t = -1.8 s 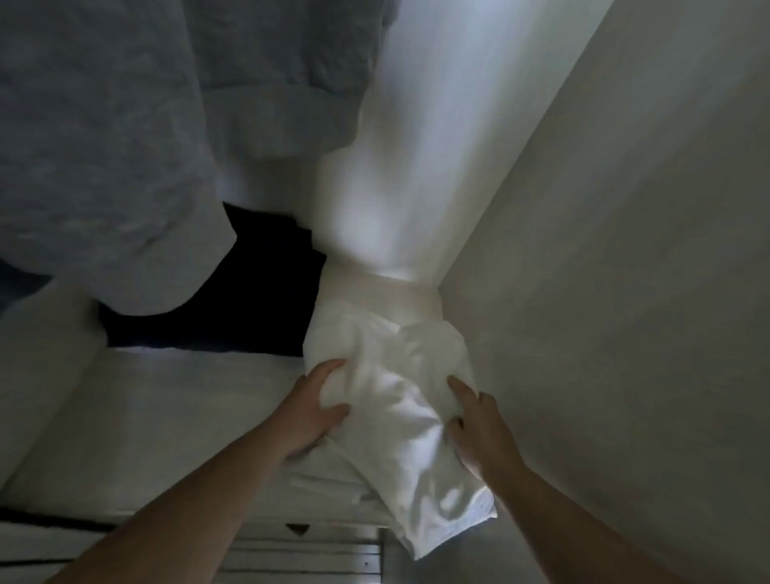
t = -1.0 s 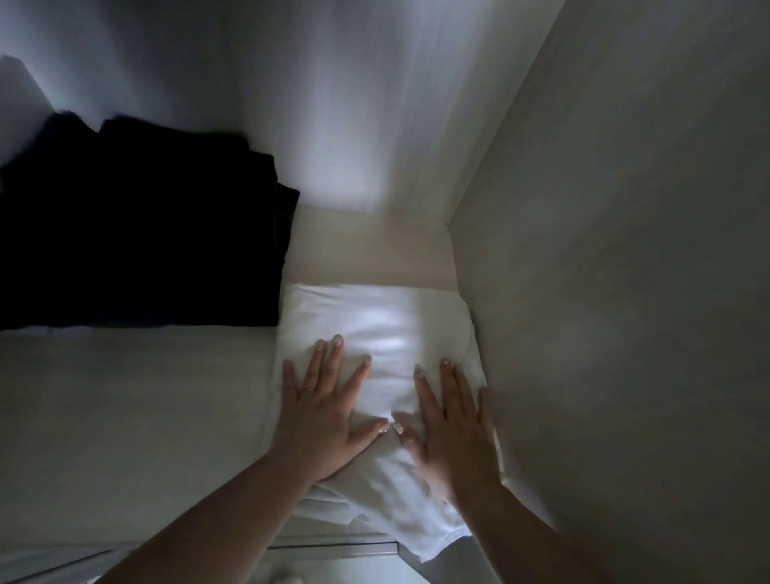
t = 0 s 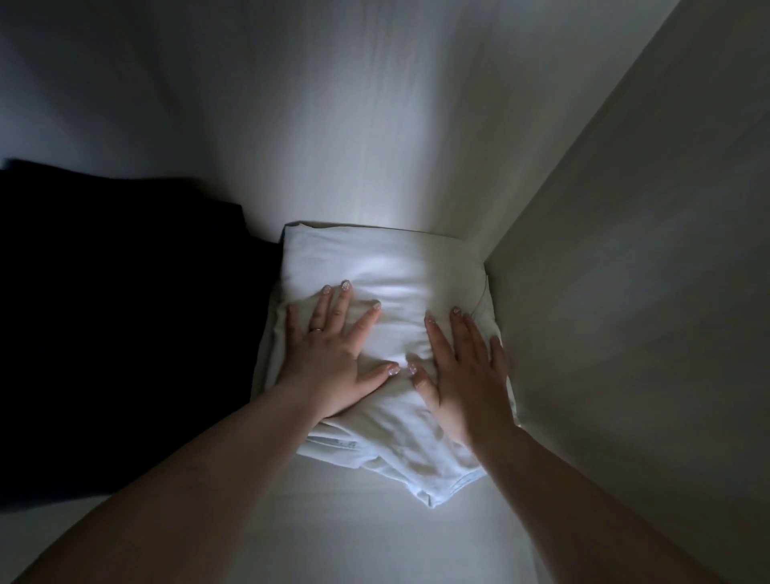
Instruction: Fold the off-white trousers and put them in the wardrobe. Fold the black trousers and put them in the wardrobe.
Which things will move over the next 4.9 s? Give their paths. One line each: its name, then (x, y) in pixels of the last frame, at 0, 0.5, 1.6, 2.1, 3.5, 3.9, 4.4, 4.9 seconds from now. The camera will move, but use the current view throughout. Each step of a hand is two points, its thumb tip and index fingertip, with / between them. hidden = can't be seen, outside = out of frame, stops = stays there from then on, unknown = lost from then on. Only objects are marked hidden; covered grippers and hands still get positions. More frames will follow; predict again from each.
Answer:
off-white trousers: (387, 349) (381, 365) (381, 365) (381, 365) hidden hidden hidden hidden
left hand: (395, 366)/(376, 296) (361, 413)/(353, 374) unknown
right hand: (412, 364)/(431, 314) (409, 390)/(417, 356) unknown

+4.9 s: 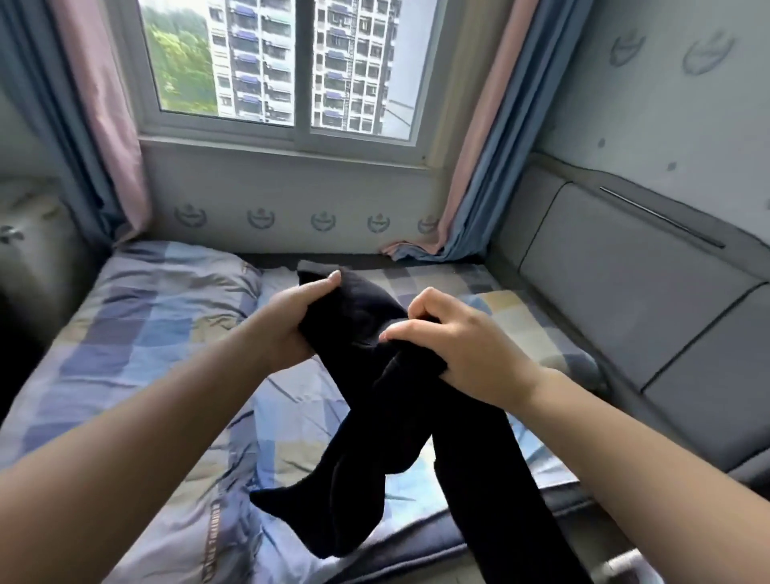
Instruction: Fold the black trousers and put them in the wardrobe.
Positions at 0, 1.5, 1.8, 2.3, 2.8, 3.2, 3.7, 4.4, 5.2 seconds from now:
black trousers: (397, 409) (245, 352) (257, 302) (189, 239) (234, 238) (237, 241) (303, 216) (389, 197) (162, 477)
left hand: (342, 272)/(365, 290) (186, 193)/(192, 186) (125, 141)/(123, 138) (252, 246)/(224, 254) (117, 378)/(56, 331) (40, 346)/(8, 349) (122, 206)/(98, 234) (250, 225)/(239, 246) outside
right hand: (420, 353)/(387, 334) (207, 132)/(183, 122) (203, 72)/(170, 33) outside outside (270, 16)/(292, 16) (392, 35)/(405, 46) (422, 8)/(433, 1) (87, 367)/(88, 361)

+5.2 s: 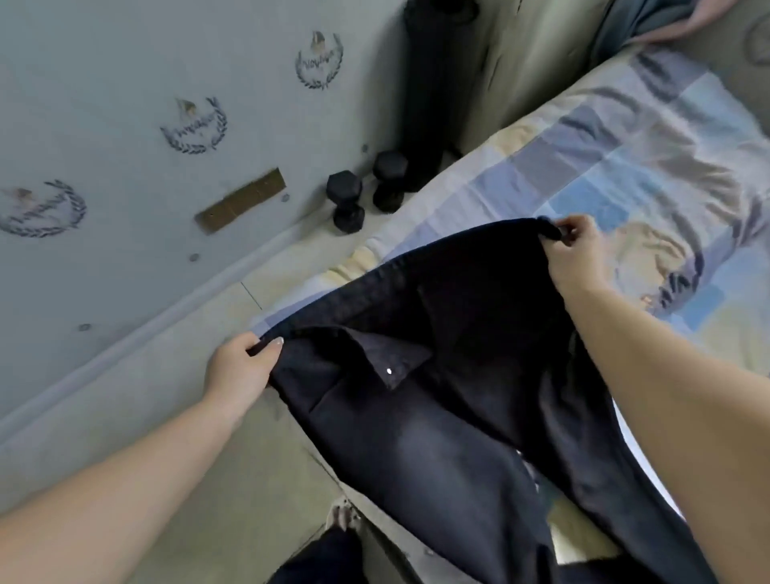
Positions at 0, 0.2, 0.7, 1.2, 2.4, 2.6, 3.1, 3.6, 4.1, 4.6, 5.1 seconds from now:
black trousers: (481, 415) (460, 405) (450, 417) (459, 398) (486, 408) (486, 408) (517, 436) (501, 442) (506, 448) (539, 480) (586, 543)
left hand: (276, 339)/(254, 366) (281, 325)/(264, 343) (351, 323)/(364, 318) (372, 294)/(387, 289) outside outside outside outside outside outside outside
right hand: (544, 234)/(554, 227) (487, 236)/(497, 229) (404, 340)/(390, 323) (397, 339)/(402, 309) outside outside outside outside outside outside outside

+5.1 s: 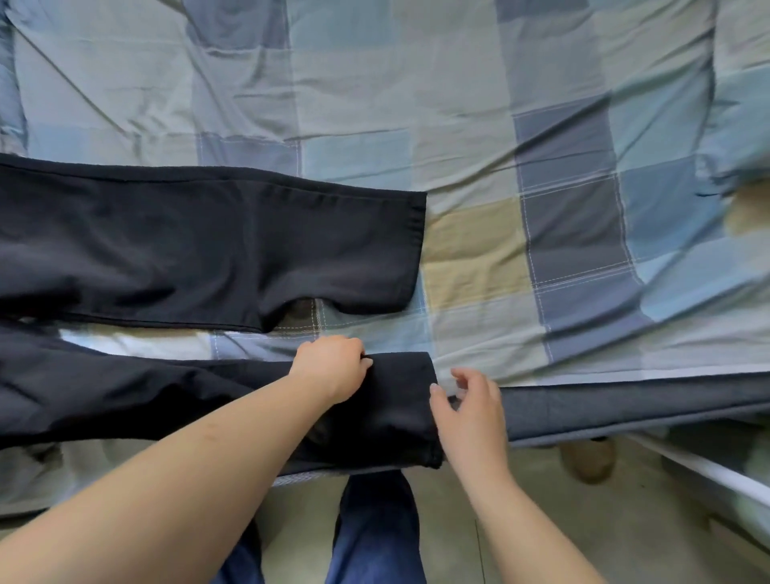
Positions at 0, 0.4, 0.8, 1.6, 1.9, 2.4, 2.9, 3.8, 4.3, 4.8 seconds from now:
black trousers: (132, 289) (145, 285) (146, 284) (163, 294) (174, 299) (111, 265) (103, 256) (56, 288) (56, 288) (39, 299)
left hand: (367, 353)/(356, 356) (384, 331)/(373, 351) (390, 299)/(368, 299) (393, 278)/(401, 271) (361, 294)/(372, 285) (386, 257)/(398, 250) (325, 260)/(340, 224) (178, 317)/(187, 288) outside outside
right hand: (431, 383)/(443, 375) (428, 377)/(430, 373) (437, 364)/(435, 345) (464, 376)/(459, 370) (445, 260)/(440, 257) (437, 134)/(417, 119) (395, 227)/(402, 225) (233, 347)/(234, 314) outside outside

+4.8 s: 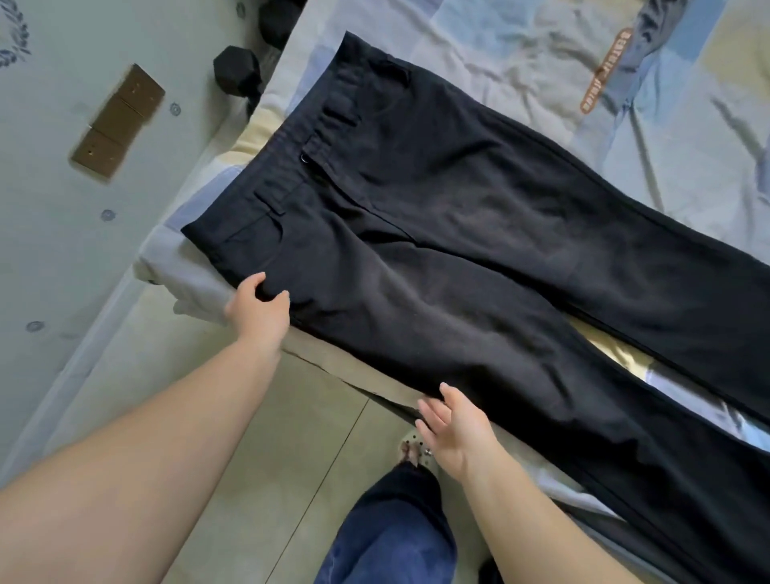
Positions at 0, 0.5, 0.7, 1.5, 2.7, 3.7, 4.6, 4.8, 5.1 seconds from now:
black trousers: (517, 289) (518, 290) (521, 288) (538, 233) (525, 210) (602, 251) outside outside (744, 310)
left hand: (279, 293)/(263, 272) (271, 257)/(264, 240) (265, 243)/(240, 222) (393, 41)/(381, 43) (368, 84)/(351, 50) (676, 415)/(660, 402) outside outside outside
right hand: (436, 391)/(432, 390) (464, 369)/(465, 375) (493, 352)/(492, 359) (648, 171)/(636, 170) (499, 167)/(511, 145) (701, 512)/(704, 467) outside outside outside

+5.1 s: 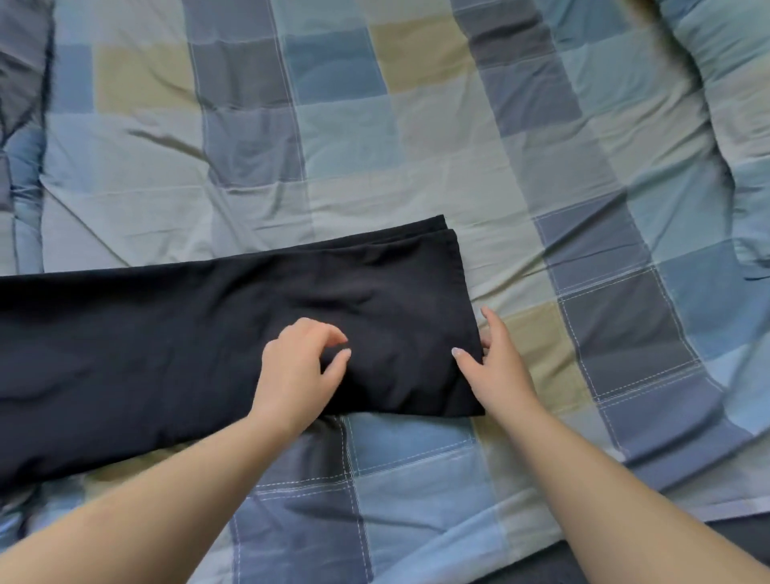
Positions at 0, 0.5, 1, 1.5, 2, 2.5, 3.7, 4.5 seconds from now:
black trousers: (168, 355) (165, 355) (165, 355) (169, 351) (221, 369) (199, 362) (199, 362) (160, 367)
left hand: (345, 353)/(344, 343) (313, 421)/(329, 370) (311, 415)/(320, 400) (339, 398)/(346, 383) (450, 416)/(454, 398) (349, 394)/(342, 346) outside outside
right hand: (453, 347)/(480, 305) (449, 291)/(430, 241) (461, 290)/(456, 276) (457, 336)/(470, 329) (560, 366)/(573, 358) (353, 376)/(356, 328) outside outside

